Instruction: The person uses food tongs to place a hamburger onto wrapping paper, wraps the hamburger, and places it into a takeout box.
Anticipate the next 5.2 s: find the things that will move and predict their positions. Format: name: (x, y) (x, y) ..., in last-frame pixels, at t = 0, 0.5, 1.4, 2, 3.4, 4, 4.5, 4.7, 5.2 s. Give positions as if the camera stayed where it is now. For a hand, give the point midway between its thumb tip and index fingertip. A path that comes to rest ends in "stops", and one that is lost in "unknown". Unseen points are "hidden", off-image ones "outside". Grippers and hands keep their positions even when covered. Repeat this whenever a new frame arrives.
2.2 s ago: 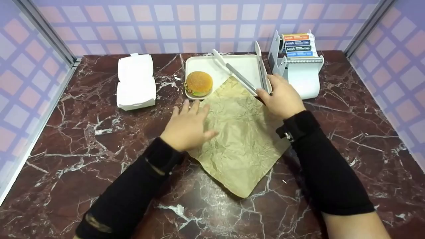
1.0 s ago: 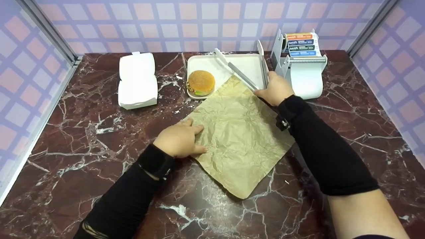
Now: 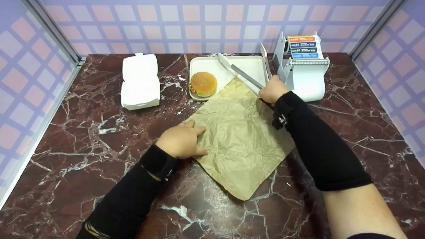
metal food tongs with white tips: (256, 77) (261, 66) (241, 94) (241, 97) (283, 128) (286, 127) (282, 83) (279, 77) (266, 80)
hamburger: (203, 84) (203, 84) (203, 84) (203, 84) (233, 117) (234, 123) stops
right hand: (265, 85) (266, 76) (258, 105) (255, 108) (300, 132) (303, 131) (299, 102) (293, 93) (278, 92)

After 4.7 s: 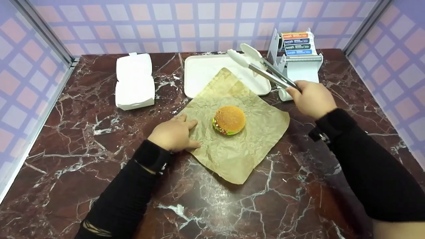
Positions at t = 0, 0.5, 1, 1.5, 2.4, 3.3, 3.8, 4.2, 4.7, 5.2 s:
metal food tongs with white tips: (271, 73) (258, 76) (252, 75) (250, 76) (250, 79) (254, 74) stops
right hand: (287, 90) (272, 89) (264, 86) (263, 88) (258, 86) (251, 75) (234, 74) (231, 73) (227, 82) (234, 95)

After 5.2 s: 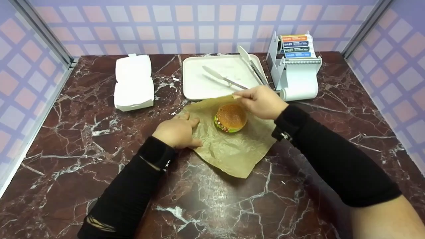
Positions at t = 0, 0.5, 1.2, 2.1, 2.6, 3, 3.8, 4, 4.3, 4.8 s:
left hand: (199, 129) (199, 128) (200, 127) (232, 121) (229, 127) (229, 128) (228, 129) (228, 129) (230, 124) (225, 122)
right hand: (233, 97) (235, 113) (237, 126) (237, 124) (236, 131) (237, 141) (238, 166) (237, 162) (240, 143) (244, 120)

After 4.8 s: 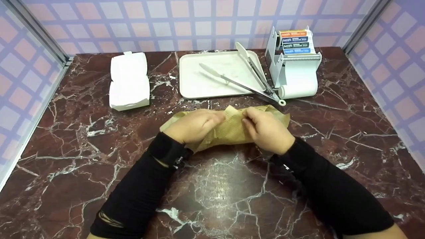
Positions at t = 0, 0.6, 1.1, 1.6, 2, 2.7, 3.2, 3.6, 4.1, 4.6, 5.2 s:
brown wrapping paper: (228, 127) (234, 122) (233, 122) (229, 123) (227, 122) (222, 124) (227, 123) (231, 124) (233, 124) (225, 125) (218, 126)
left hand: (221, 122) (214, 127) (214, 118) (219, 118) (207, 126) (195, 119) (225, 120) (229, 124) (229, 126) (224, 125) (199, 123)
right hand: (241, 119) (247, 120) (249, 109) (233, 122) (232, 122) (225, 118) (225, 122) (230, 123) (235, 124) (223, 129) (217, 122)

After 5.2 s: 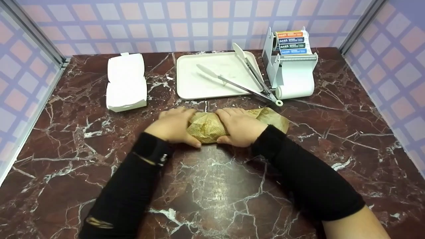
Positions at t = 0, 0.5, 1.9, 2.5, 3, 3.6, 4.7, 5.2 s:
brown wrapping paper: (216, 126) (213, 126) (213, 125) (213, 125) (214, 124) (220, 124) (226, 122) (226, 125)
left hand: (197, 124) (175, 119) (171, 113) (192, 101) (195, 91) (207, 97) (217, 114) (223, 122)
right hand: (215, 122) (213, 123) (215, 123) (215, 122) (212, 122) (220, 121) (216, 125) (224, 119)

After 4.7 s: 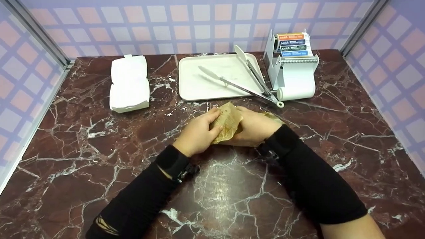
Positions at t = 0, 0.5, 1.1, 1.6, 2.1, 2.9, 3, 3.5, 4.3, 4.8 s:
brown wrapping paper: (227, 123) (228, 126) (232, 129) (232, 131) (234, 130) (232, 132) (232, 132) (235, 131) (235, 130) (235, 127)
left hand: (219, 115) (224, 123) (224, 120) (225, 127) (225, 130) (220, 131) (218, 131) (214, 134) (214, 134) (214, 130)
right hand: (218, 126) (226, 120) (240, 126) (242, 127) (236, 120) (235, 127) (239, 126) (253, 119) (249, 102) (247, 96)

